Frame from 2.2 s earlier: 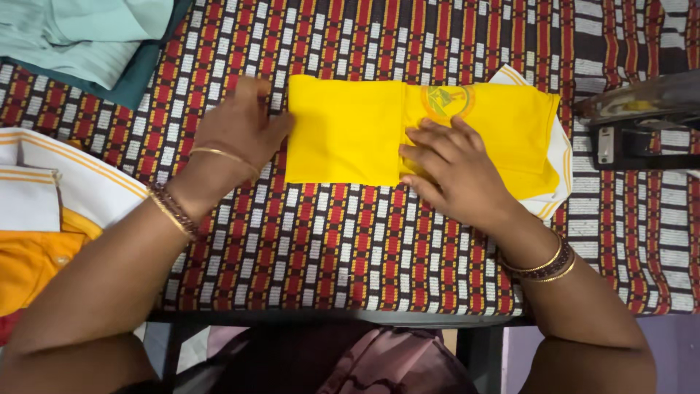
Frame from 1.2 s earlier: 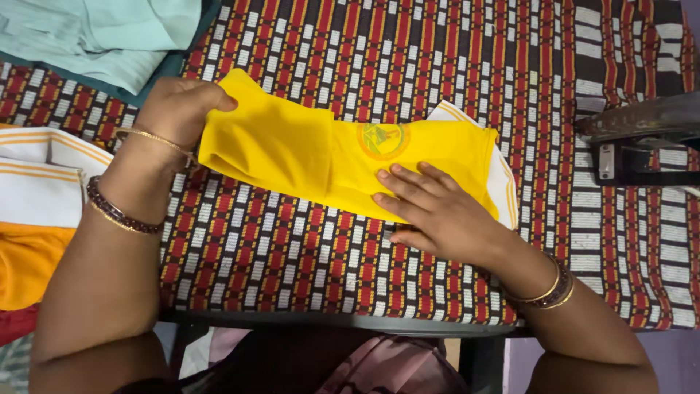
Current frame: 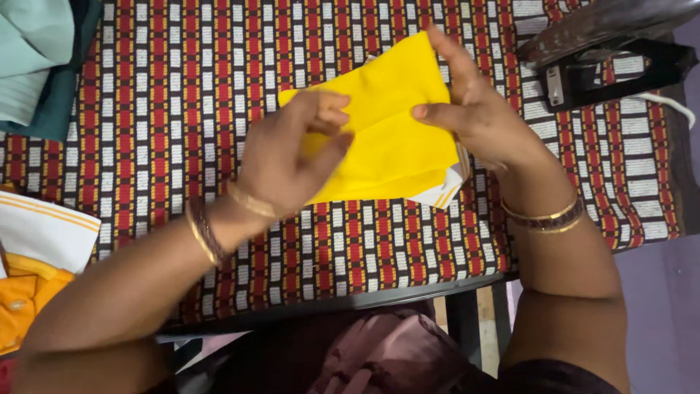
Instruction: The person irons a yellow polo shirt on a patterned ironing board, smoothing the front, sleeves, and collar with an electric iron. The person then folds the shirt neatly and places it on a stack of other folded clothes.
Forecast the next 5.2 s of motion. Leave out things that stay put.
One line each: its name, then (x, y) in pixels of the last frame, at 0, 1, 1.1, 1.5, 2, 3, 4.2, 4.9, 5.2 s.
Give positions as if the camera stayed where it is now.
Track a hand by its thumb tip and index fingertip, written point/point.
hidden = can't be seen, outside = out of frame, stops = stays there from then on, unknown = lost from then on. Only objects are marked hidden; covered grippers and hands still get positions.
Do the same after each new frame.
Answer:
yellow polo shirt with white collar: (377, 134) (369, 137) (371, 137) (363, 141) (361, 141) (374, 139) (327, 137) (323, 140) (321, 140)
left hand: (341, 142)/(333, 108) (367, 217)/(376, 153) (352, 194)/(355, 128) (347, 181)/(347, 122) (350, 188)/(333, 112) (318, 132)/(303, 115) (309, 222)/(320, 195) (300, 155)/(301, 138) (300, 151)/(301, 133)
right hand: (415, 114)/(427, 33) (425, 113)/(437, 45) (422, 101)/(434, 38) (374, 135)/(365, 81) (357, 143)/(360, 81) (410, 122)/(419, 95) (397, 131)/(412, 136) (332, 144)/(333, 127) (341, 147)/(325, 120)

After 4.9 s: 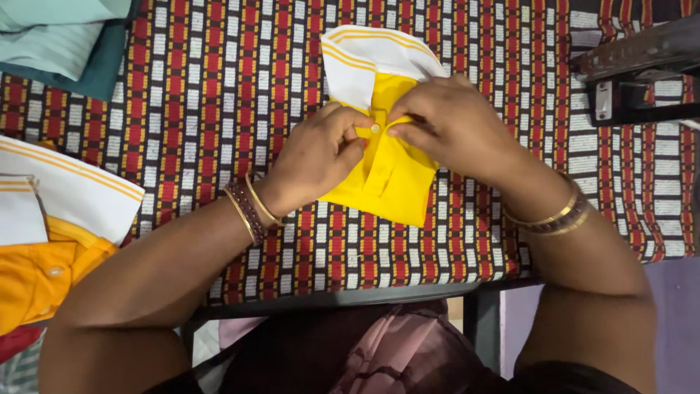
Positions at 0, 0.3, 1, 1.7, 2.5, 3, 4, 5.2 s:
left hand: (361, 143)/(365, 126) (363, 140)/(368, 120) (374, 136)/(363, 131) (371, 126)/(363, 135) (378, 138)/(371, 133) (379, 144)/(365, 131) (377, 135)/(369, 137) (351, 157)/(378, 133)
right hand: (397, 136)/(400, 118) (405, 140)/(392, 110) (388, 147)/(397, 131) (385, 143)/(391, 130) (385, 140)/(388, 127) (388, 139)/(389, 128) (385, 131)/(389, 117) (447, 110)/(433, 102)

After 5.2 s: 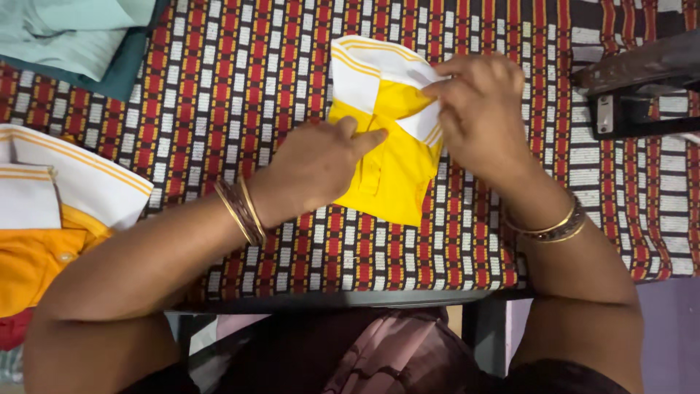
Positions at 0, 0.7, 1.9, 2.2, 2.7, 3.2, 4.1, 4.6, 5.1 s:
yellow polo shirt with white collar: (385, 131) (378, 125) (376, 121) (386, 123) (382, 131) (372, 137) (377, 131) (383, 138) (385, 145)
left hand: (353, 153)/(378, 130) (336, 163)/(335, 150) (370, 166)/(352, 156) (387, 189)/(403, 151) (368, 125)/(362, 113) (355, 79)/(350, 63) (333, 95)/(347, 75) (354, 80)/(346, 78) (335, 75)/(339, 56)
right hand: (444, 108)/(430, 100) (380, 176)/(357, 163) (435, 107)/(431, 90) (461, 130)/(454, 76) (398, 138)/(392, 113) (392, 141)/(390, 122) (397, 60)/(392, 48) (357, 57)/(351, 55) (352, 30)/(352, 27)

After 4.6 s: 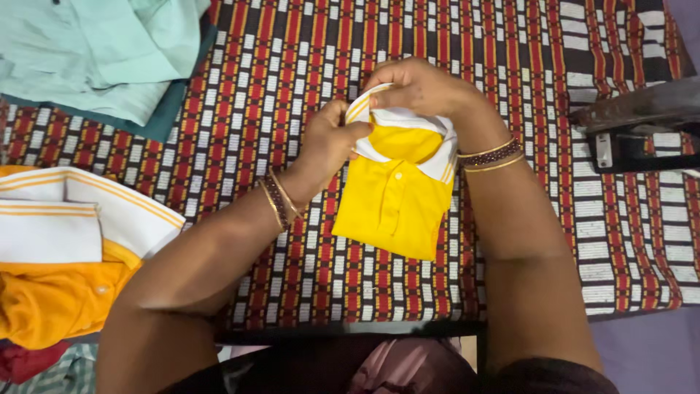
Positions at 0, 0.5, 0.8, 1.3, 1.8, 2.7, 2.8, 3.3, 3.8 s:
left hand: (370, 122)/(363, 120) (353, 118)/(356, 101) (347, 125)/(352, 105) (373, 124)/(357, 126) (369, 116)/(356, 128) (358, 112)/(361, 105) (358, 114)/(363, 100) (384, 112)/(383, 102) (363, 112)/(331, 133)
right hand: (372, 102)/(366, 100) (369, 80)/(369, 77) (372, 65)/(374, 65) (374, 64)/(376, 68) (384, 77)/(376, 63) (465, 115)/(466, 109) (469, 117)/(468, 109) (433, 118)/(440, 108) (468, 149)/(460, 139)

